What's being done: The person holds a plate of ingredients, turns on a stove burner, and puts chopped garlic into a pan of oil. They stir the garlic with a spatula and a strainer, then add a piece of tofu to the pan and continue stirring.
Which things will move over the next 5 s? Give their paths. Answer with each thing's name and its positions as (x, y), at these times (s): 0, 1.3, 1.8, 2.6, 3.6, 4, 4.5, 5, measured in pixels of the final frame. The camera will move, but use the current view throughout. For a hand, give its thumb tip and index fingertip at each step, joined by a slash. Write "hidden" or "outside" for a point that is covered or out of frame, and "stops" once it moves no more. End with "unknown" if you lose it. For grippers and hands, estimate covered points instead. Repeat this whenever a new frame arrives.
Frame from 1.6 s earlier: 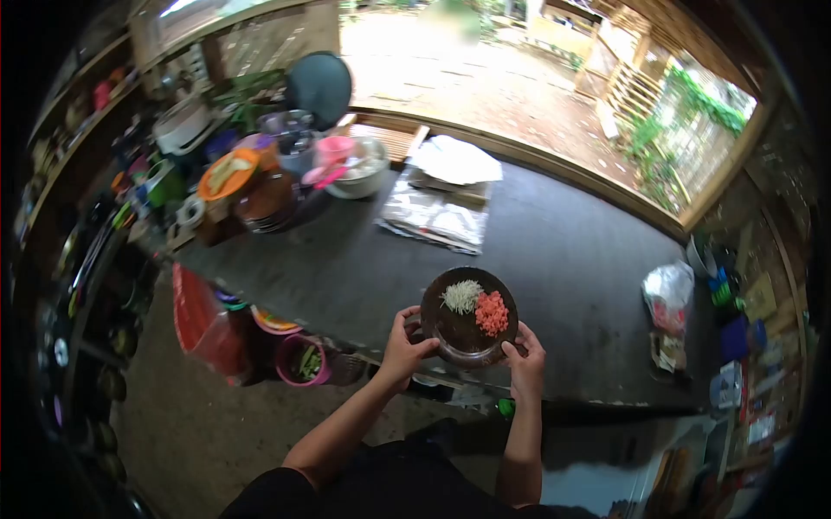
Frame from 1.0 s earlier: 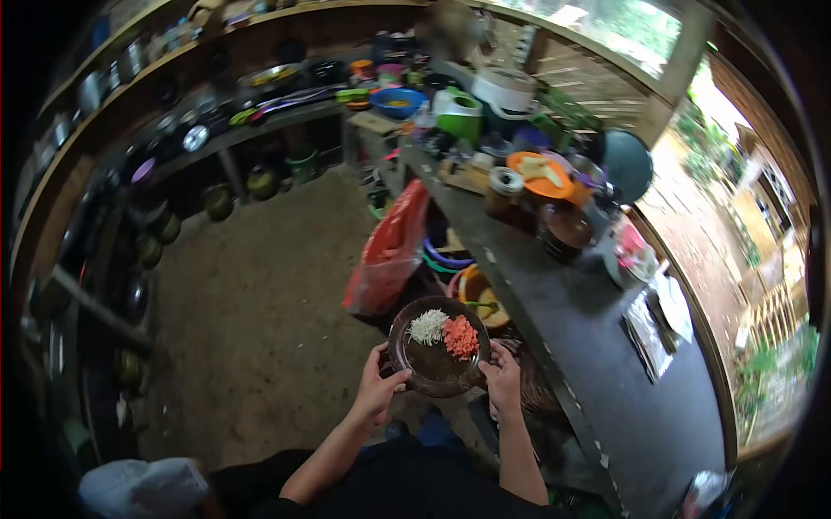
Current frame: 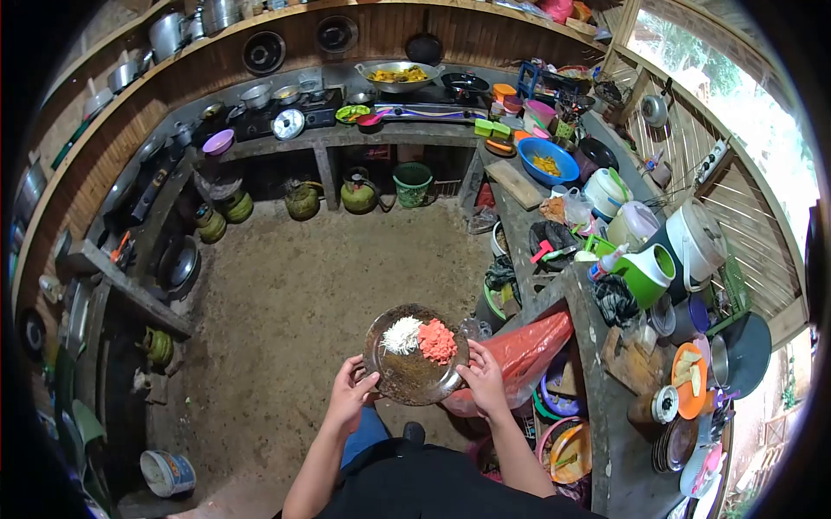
brown glass plate of chopped ingredients: (415, 354) (464, 158) (496, 160) (505, 167) stops
left hand: (376, 375)/(369, 358) (444, 149)/(444, 146) (478, 153)/(480, 150) (488, 163)/(488, 159) (492, 167)/(486, 162) (449, 173)/(449, 174) (424, 155)/(422, 156) (443, 104)/(443, 107)
right hand: (458, 368)/(468, 341) (480, 171)/(488, 168) (505, 170)/(514, 169) (513, 178)/(520, 176) (517, 177)/(523, 177) (507, 186)/(508, 183) (478, 156)/(478, 155) (474, 130)/(473, 129)

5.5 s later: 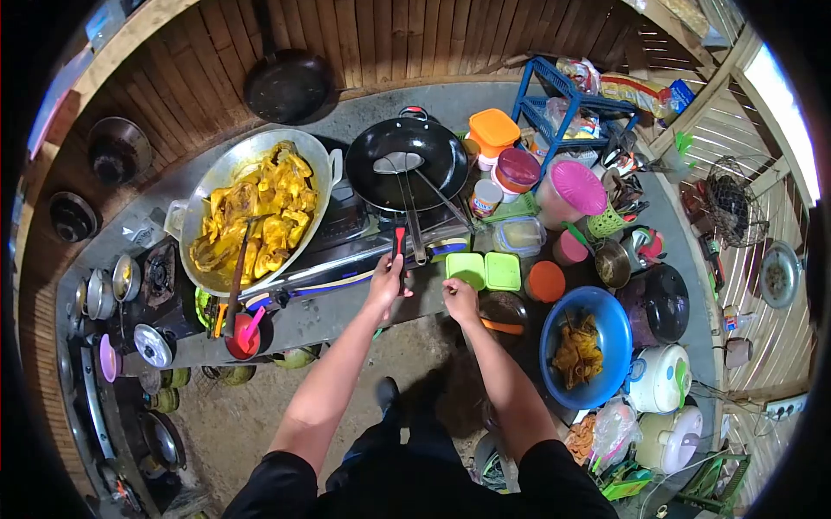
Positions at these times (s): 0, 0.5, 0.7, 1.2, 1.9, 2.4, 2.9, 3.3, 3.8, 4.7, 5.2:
left hand: (401, 255)/(402, 254) (384, 255)/(384, 251) (382, 254)/(379, 250) (380, 253)/(379, 250) (379, 253)/(380, 250) (378, 252)/(381, 255) (362, 323)/(362, 313) (347, 428)/(346, 420) (350, 412)/(350, 404) (478, 428)/(471, 411) (489, 425)/(478, 410)
right hand: (445, 288)/(444, 284) (435, 269)/(439, 262) (425, 263)/(433, 258) (423, 261)/(429, 255) (426, 265)/(425, 260) (431, 260)/(430, 254) (423, 344)/(423, 343) (406, 413)/(408, 407) (430, 423)/(432, 416) (525, 432)/(534, 421) (535, 419)/(547, 405)

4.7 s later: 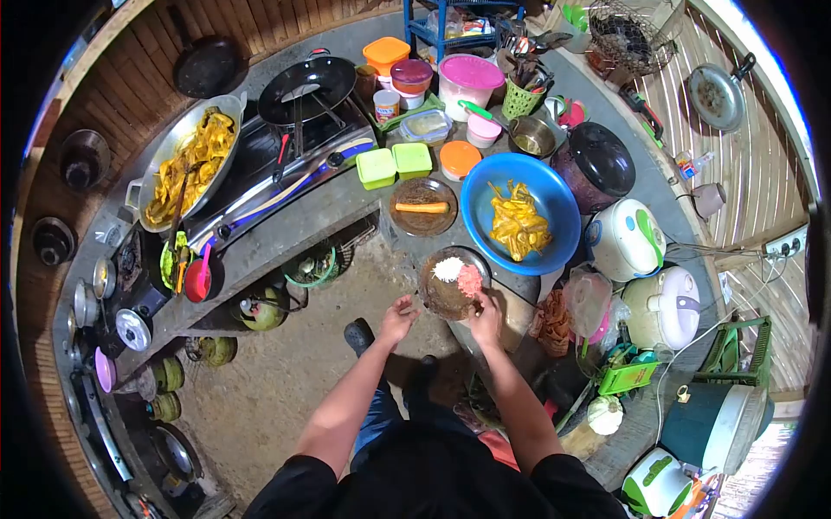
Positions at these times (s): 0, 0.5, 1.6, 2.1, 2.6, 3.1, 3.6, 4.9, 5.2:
brown glass plate of chopped ingredients: (454, 283) (454, 283) (333, 217) (282, 188) (295, 155) (305, 135) (307, 131) (294, 141) (293, 140)
pinch of chopped garlic: hidden hidden hidden hidden hidden (310, 124) (307, 114) (317, 103) (313, 115)
left hand: (418, 309)/(410, 296) (433, 307)/(420, 296) (291, 243)/(276, 222) (242, 208)/(235, 191) (256, 171)/(248, 158) (273, 146)/(263, 136) (275, 143)/(265, 135) (265, 156)/(255, 149) (265, 153)/(255, 148)
right hand: (473, 306)/(479, 292) (485, 296)/(494, 278) (378, 232)/(388, 202) (270, 168)/(265, 147) (287, 139)/(278, 126) (299, 112)/(295, 107) (297, 99)/(298, 97) (307, 93)/(312, 90) (307, 90)/(312, 89)

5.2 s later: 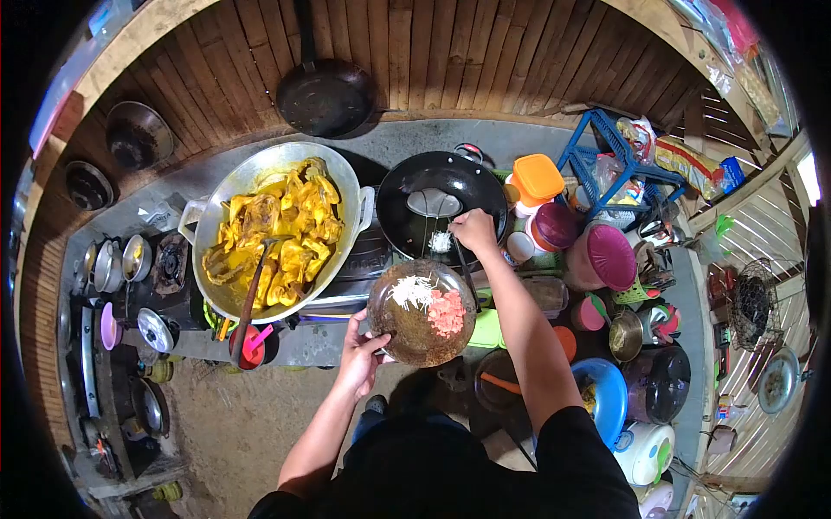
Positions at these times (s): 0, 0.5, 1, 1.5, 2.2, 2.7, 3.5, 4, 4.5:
brown glass plate of chopped ingredients: (421, 313) (420, 312) (419, 321) (431, 378) (480, 452) (492, 458) stops
left hand: (388, 338)/(374, 311) (386, 337)/(372, 310) (383, 345)/(370, 316) (392, 399)/(385, 369) (453, 463)/(449, 439) (466, 463)/(465, 449) (469, 462)/(464, 445) (423, 445)/(423, 430) (391, 383)/(382, 376)
right hand: (451, 225)/(456, 221) (454, 226)/(451, 224) (456, 237)/(457, 229) (486, 367)/(483, 358) (513, 467)/(516, 459) (518, 472)/(520, 466) (521, 471)/(524, 466) (510, 461)/(512, 455) (475, 395)/(478, 386)

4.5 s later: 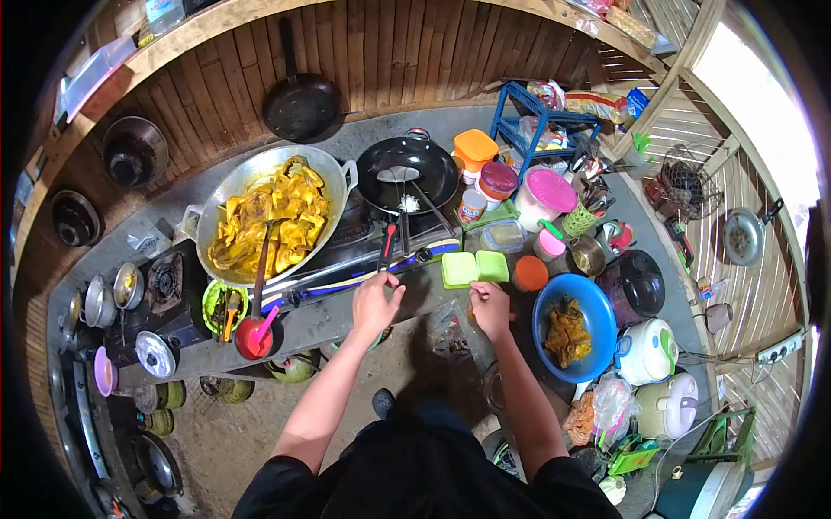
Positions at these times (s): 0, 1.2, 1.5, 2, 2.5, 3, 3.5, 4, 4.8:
metal spatula: (418, 188) (411, 176) (413, 177) (434, 186) (427, 177) (417, 187) (419, 181) (427, 169) (421, 175)
pinch of chopped garlic: (409, 204) (409, 204) (409, 204) (409, 204) (403, 191) (401, 196) (402, 189) stops
left hand: (401, 288)/(393, 284) (396, 227)/(387, 204) (391, 212)/(380, 199) (381, 224)/(372, 212) (372, 227)/(362, 215) (369, 225)/(363, 214) (372, 222)/(368, 220) stops
right hand: (472, 292)/(472, 285) (445, 218)/(445, 203) (457, 214)/(454, 203) (490, 219)/(485, 209) (475, 210)/(471, 199) (471, 214)/(465, 203) (468, 211)/(464, 203) stops

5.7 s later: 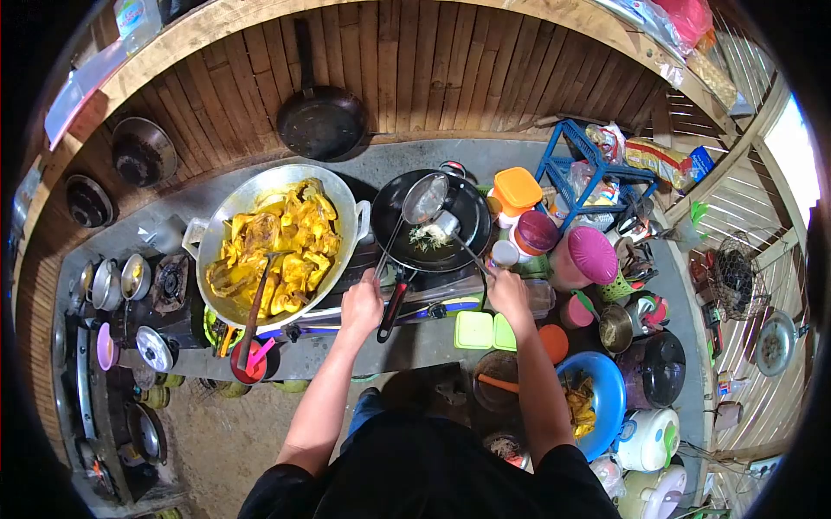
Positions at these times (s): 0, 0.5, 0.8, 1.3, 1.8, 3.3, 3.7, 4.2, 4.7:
wire mesh strainer: (425, 199) (423, 185) (424, 184) (421, 176) (422, 184) (432, 179) (430, 191) (420, 198) (426, 208)
metal spatula: (445, 224) (453, 206) (423, 223) (442, 196) (450, 207) (450, 187) (436, 205) (418, 214) (437, 216)
left hand: (376, 281)/(374, 275) (375, 271)/(372, 255) (375, 272)/(374, 258) (372, 271)/(370, 255) (373, 274)/(372, 260) (383, 253)/(383, 246) (382, 268)/(383, 248) (377, 272)/(375, 250) (381, 277)/(379, 262)
right hand: (490, 277)/(490, 275) (487, 257)/(490, 254) (480, 264)/(479, 257) (478, 242)/(481, 235) (498, 255)/(498, 247) (509, 257)/(507, 239) (501, 264)/(496, 247) (481, 262)/(470, 247) (505, 281)/(499, 262)

